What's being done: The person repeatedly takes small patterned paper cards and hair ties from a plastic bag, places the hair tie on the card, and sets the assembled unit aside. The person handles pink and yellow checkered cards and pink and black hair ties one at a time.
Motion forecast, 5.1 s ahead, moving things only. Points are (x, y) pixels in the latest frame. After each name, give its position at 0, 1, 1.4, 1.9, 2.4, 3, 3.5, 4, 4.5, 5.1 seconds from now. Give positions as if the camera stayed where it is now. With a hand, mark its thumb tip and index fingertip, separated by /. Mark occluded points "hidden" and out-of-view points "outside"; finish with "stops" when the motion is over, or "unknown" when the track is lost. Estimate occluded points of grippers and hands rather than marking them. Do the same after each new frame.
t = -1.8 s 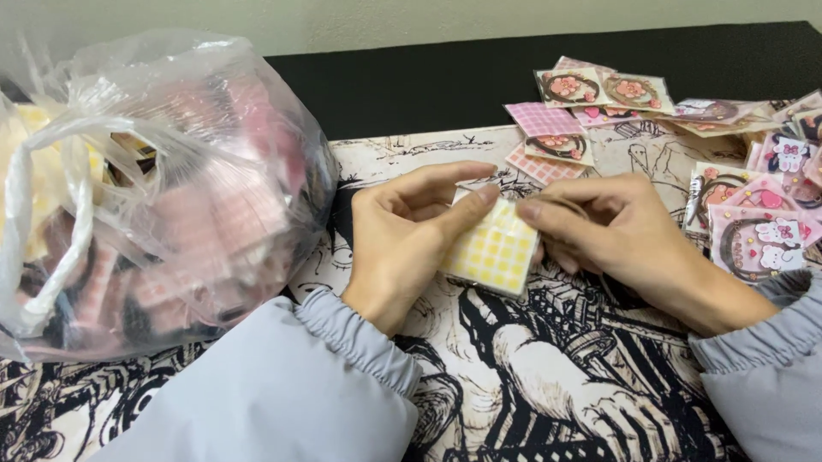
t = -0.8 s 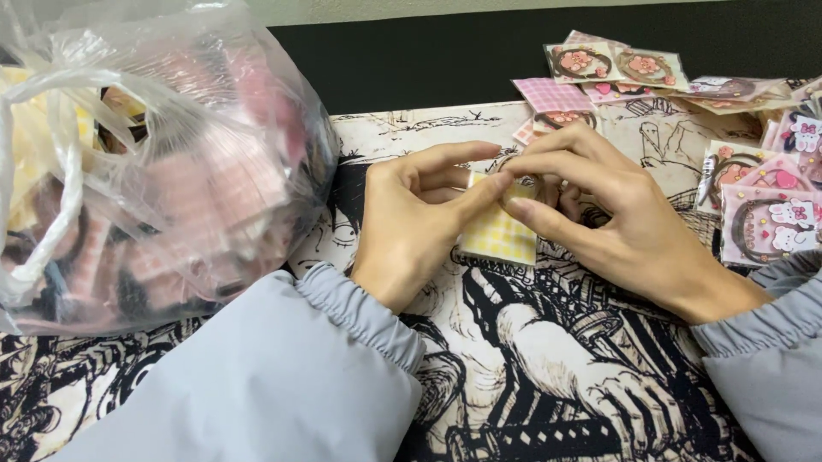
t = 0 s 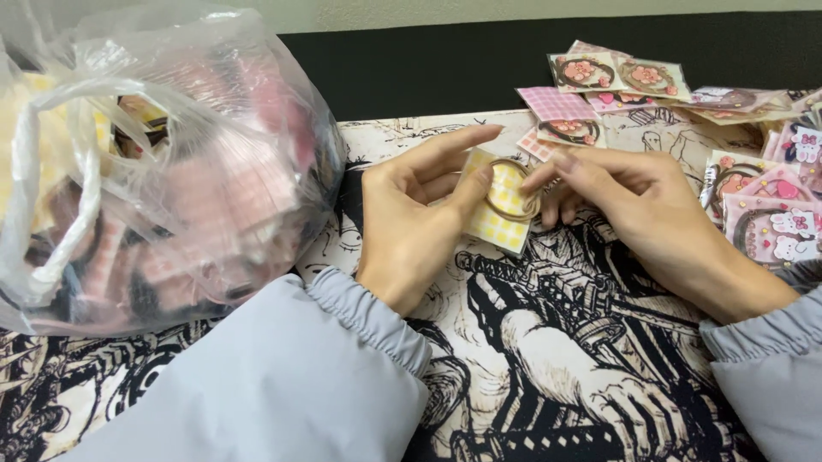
yellow checkered card: (498, 203) (469, 67) outside outside outside hidden hidden hidden hidden hidden
light brown hair ties: (511, 190) (509, 35) outside outside outside hidden hidden hidden hidden hidden
pink checkered card: (556, 105) hidden hidden hidden hidden (579, 123) (606, 119) (516, 177) (506, 174) (477, 163)
translucent plastic bag of cards: (167, 177) (229, 125) (212, 126) (243, 161) (177, 176) stops
left hand: (494, 169)/(499, 132) outside unknown
right hand: (557, 161)/(525, 189) (549, 83)/(524, 60) outside outside (598, 164)/(589, 144) (583, 170)/(584, 137) (611, 122)/(629, 104) (549, 196)/(546, 166) (535, 211)/(532, 149) (537, 193)/(538, 171)

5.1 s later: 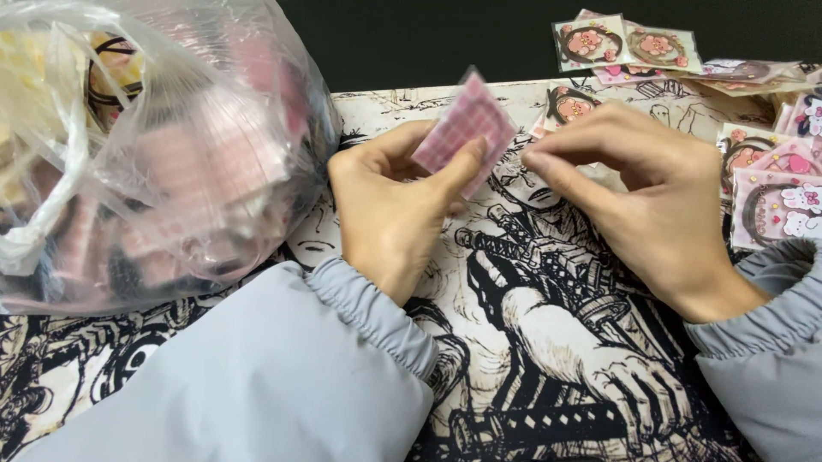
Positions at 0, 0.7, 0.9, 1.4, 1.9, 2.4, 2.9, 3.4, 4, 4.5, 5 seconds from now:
pink checkered card: (465, 133) (493, 151) (500, 145) (526, 146) (524, 145) (507, 146) (524, 127) (505, 132) (513, 142) (504, 179) (494, 247)
dark navy hair ties: hidden hidden hidden (521, 152) (517, 138) (494, 126) (525, 120) (557, 115) (586, 201) (600, 175) (583, 215)
left hand: (486, 149)/(473, 126) (516, 167)/(506, 133) (520, 159)/(517, 129) (537, 169)/(539, 138) (515, 159)/(513, 143) (476, 150)/(482, 125) (496, 148)/(486, 116) (477, 145)/(454, 105) (488, 147)/(432, 75) (473, 117)/(450, 94) (487, 128)/(503, 140)
right hand: (527, 166)/(528, 143) (527, 171)/(520, 147) (531, 169)/(525, 135) (538, 168)/(534, 136) (550, 144)/(541, 126) (565, 123)/(554, 109) (580, 107)/(563, 103) (575, 122)/(570, 140) (564, 123)/(536, 157) (541, 178)/(524, 197) (520, 238)/(531, 265)

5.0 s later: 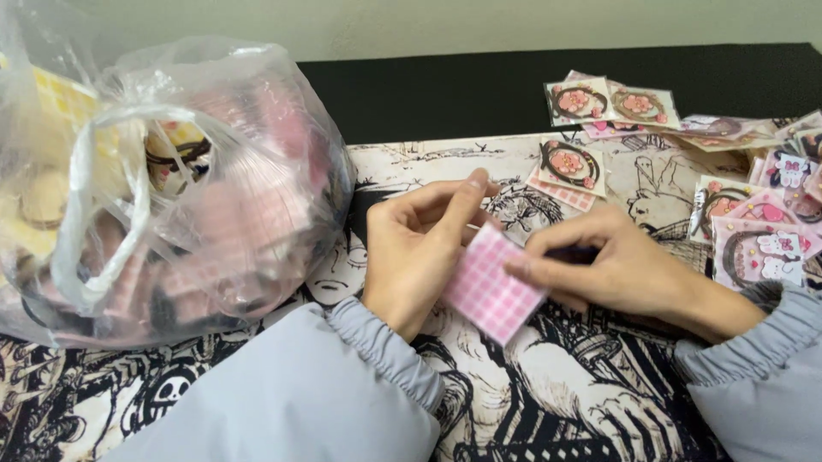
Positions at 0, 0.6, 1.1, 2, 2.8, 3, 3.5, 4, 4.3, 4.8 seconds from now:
pink checkered card: (495, 284) (497, 254) (496, 247) (514, 278) (486, 233) (489, 228) (485, 219) (493, 211) (506, 215) (562, 204)
dark navy hair ties: (574, 255) (571, 244) (570, 236) (534, 217) (488, 203) (489, 197) (482, 189) (486, 183) (498, 180) (540, 172)
left hand: (485, 180)/(500, 189) (500, 200)/(494, 178) (484, 190)/(482, 173) (530, 228)/(524, 211) (468, 203)/(474, 171) (460, 207)/(474, 168) (449, 203)/(466, 168) (454, 210)/(454, 144) (472, 201)/(458, 147) (481, 122)/(506, 83)
right hand: (518, 276)/(528, 301) (524, 216)/(514, 247) (521, 202)/(532, 248) (542, 187)/(518, 169) (528, 213)/(519, 199) (529, 205)/(513, 197) (534, 202)/(513, 185) (536, 194)/(506, 182) (545, 190)/(516, 178) (601, 166)/(567, 171)

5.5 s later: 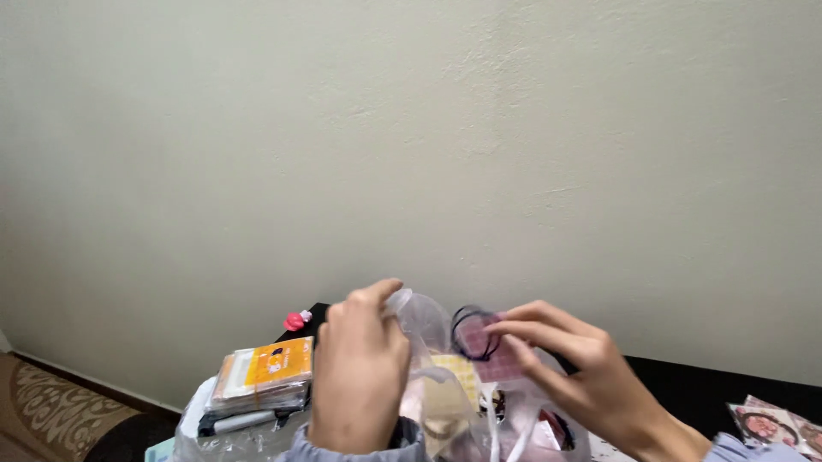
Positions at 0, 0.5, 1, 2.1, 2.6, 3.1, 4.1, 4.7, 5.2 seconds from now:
pink checkered card: (492, 346) (429, 435) stops
translucent plastic bag of cards: (475, 398) (461, 390) (441, 416) stops
yellow checkered card with flower front: (730, 454) (730, 454) (730, 454) outside (669, 454) (691, 461) outside (666, 453) outside
left hand: (385, 328)/(405, 284) (336, 252)/(349, 219) unknown
right hand: (516, 351)/(494, 341) (546, 358)/(549, 326) outside/(734, 442) outside/(702, 452) outside outside outside outside outside

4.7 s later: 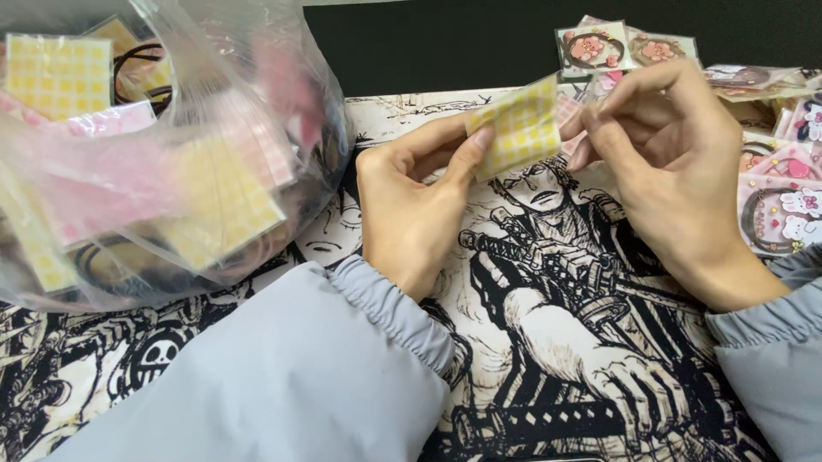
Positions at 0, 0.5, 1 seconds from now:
yellow checkered card with flower front: (516, 127) (521, 138) (518, 144)
left hand: (490, 135)/(486, 113) (502, 143)/(482, 122) (497, 144)/(458, 91)
right hand: (589, 116)/(610, 106) (566, 139)/(536, 155) (610, 123)/(615, 110)

